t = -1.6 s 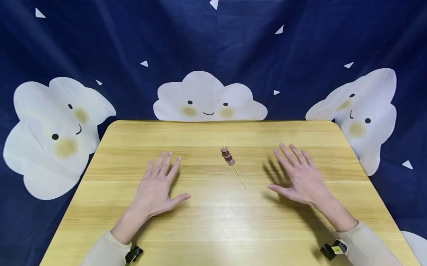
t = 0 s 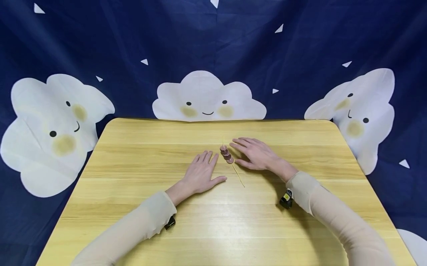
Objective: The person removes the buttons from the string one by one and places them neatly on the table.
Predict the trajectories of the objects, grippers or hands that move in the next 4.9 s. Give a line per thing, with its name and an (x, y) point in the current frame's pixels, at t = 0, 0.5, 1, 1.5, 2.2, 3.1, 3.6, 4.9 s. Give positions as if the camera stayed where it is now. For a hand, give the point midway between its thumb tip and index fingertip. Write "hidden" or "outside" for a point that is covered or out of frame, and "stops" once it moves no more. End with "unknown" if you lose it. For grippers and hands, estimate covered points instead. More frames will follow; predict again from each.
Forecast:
yellow string threaded with buttons: (228, 157) (228, 157) (228, 157) (227, 156) (224, 156) (224, 153) (223, 155) (222, 164)
left hand: (221, 165) (224, 162) (226, 159) (226, 157) (221, 158) (223, 156) (221, 157) (220, 165)
right hand: (232, 153) (228, 151) (225, 149) (225, 149) (231, 152) (228, 150) (231, 155) (229, 168)

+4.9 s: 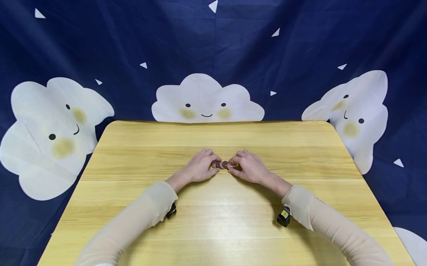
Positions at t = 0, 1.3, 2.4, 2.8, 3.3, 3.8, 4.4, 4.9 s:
pinkish-brown round button: (230, 166) (231, 165) (239, 162) (242, 162) (248, 161) (258, 157) (269, 150) (270, 148)
right hand: (228, 169) (228, 169) (238, 166) (241, 165) (247, 163) (257, 158) (268, 151) (269, 148)

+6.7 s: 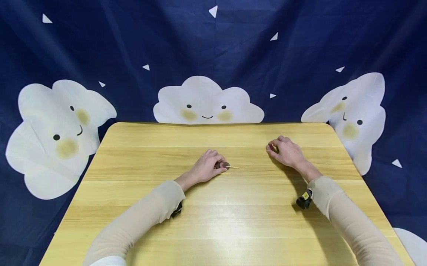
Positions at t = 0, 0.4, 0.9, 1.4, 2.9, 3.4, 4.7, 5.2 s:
right hand: (268, 148) (265, 149) (252, 154) (239, 163) (234, 170) (236, 170) (227, 169) (227, 169)

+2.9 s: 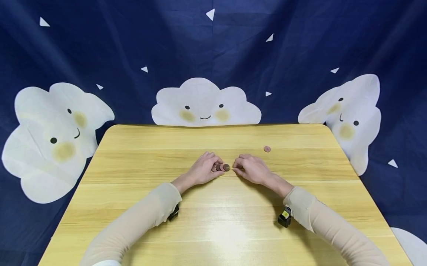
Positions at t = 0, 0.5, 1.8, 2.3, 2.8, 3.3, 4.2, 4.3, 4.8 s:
dark brown round button: (226, 167) (228, 167) (227, 167) (227, 168) (229, 168) (232, 169) (239, 168) (240, 168) (244, 167)
right hand: (233, 171) (234, 171) (226, 170) (226, 170) (228, 171) (232, 172) (239, 170) (240, 170) (244, 168)

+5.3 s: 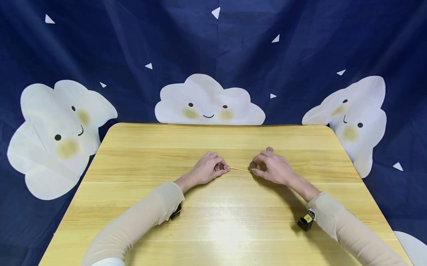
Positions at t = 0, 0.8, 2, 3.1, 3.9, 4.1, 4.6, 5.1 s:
dark brown round button: (253, 166) (267, 159) (277, 151) stops
right hand: (252, 168) (267, 160) (278, 152) (278, 150) (277, 150) (278, 150) (273, 149) (260, 153)

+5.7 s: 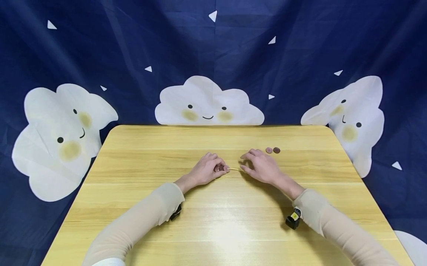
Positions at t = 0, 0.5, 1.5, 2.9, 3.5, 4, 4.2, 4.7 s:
pinkish-brown round button: (227, 168) (226, 169) (228, 169) (230, 171) (229, 172) (229, 172) (231, 171) (238, 171)
right hand: (240, 163) (233, 170) (235, 172) (231, 172) (228, 174) (228, 175) (229, 176) (236, 174)

